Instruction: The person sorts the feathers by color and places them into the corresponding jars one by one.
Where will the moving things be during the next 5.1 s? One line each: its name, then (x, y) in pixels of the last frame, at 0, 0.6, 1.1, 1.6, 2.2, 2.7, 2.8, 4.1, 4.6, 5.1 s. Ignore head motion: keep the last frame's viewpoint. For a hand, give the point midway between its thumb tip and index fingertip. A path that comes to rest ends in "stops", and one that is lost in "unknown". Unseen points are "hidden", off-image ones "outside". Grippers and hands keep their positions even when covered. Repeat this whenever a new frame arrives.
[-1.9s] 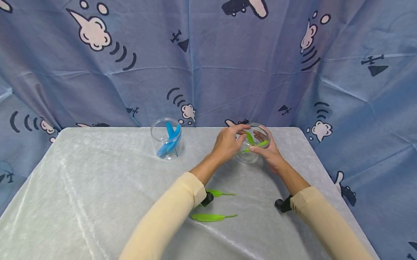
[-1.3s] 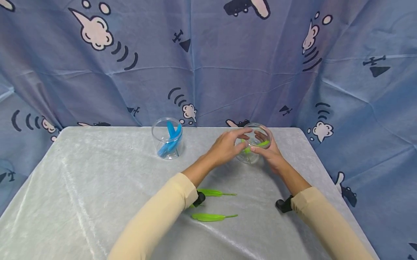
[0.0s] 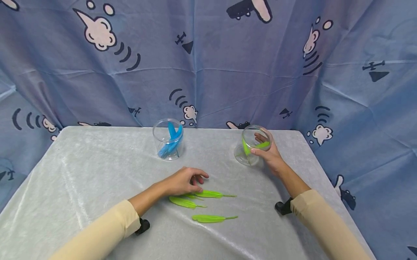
green feather: (212, 194) (213, 195) (214, 195) (216, 187) (225, 158) (231, 144) (232, 143) (245, 136) (250, 138) (247, 149)
left hand: (213, 184) (212, 190) (212, 188) (214, 178) (221, 155) (226, 139) (227, 137) (243, 124) (252, 126) (242, 141)

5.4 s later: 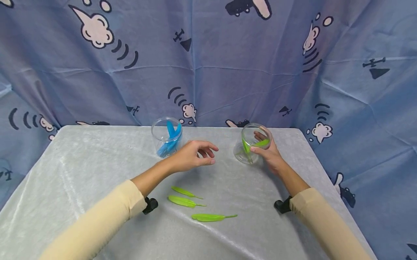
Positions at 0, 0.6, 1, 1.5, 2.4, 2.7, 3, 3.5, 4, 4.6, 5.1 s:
small green feather: (185, 192) (185, 192) (185, 192) (186, 193) (188, 188) (190, 182) (194, 182) (203, 174) (211, 160) (226, 144) (238, 134)
left hand: (224, 156) (199, 174) (195, 182) (193, 187) (194, 183) (197, 178) (201, 177) (209, 171) (218, 159) (230, 142) (242, 134)

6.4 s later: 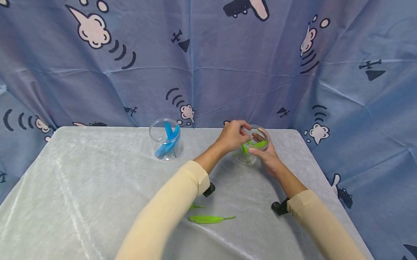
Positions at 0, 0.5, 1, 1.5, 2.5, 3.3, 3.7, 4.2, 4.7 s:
small green feather: (251, 140) (246, 146) (243, 143) stops
green feather: (194, 207) (194, 207) (194, 207) (194, 207) (182, 205) (181, 205) (183, 205) (191, 194) (203, 180)
left hand: (258, 133) (260, 134) (243, 145) (210, 169) (183, 196) (183, 196) (184, 193) (190, 183) (201, 170)

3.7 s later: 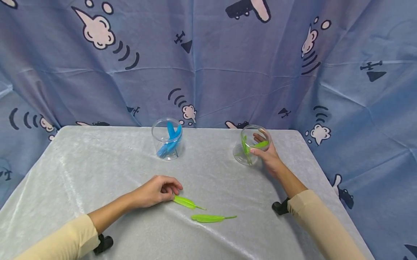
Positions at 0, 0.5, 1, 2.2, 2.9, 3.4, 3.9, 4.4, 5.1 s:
green feather: (186, 203) (193, 192) (205, 179) (238, 135) (249, 130) (252, 138) (253, 141) (247, 151) (247, 151)
left hand: (186, 193) (192, 182) (203, 169) (234, 127) (248, 120) (254, 127) (258, 129) (252, 138) (227, 181)

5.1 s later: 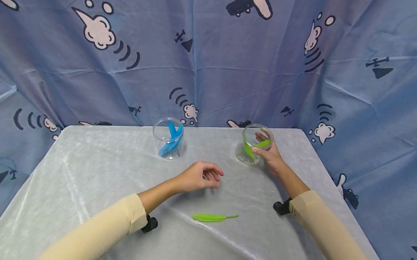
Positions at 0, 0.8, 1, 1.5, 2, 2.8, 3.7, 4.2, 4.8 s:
long green feather: (212, 218) (212, 218) (212, 218) (213, 221) (215, 207) (232, 164) (251, 133) (251, 138) (253, 141)
left hand: (228, 181) (213, 210) (212, 212) (210, 212) (213, 197) (228, 153) (246, 124) (252, 125) (259, 131)

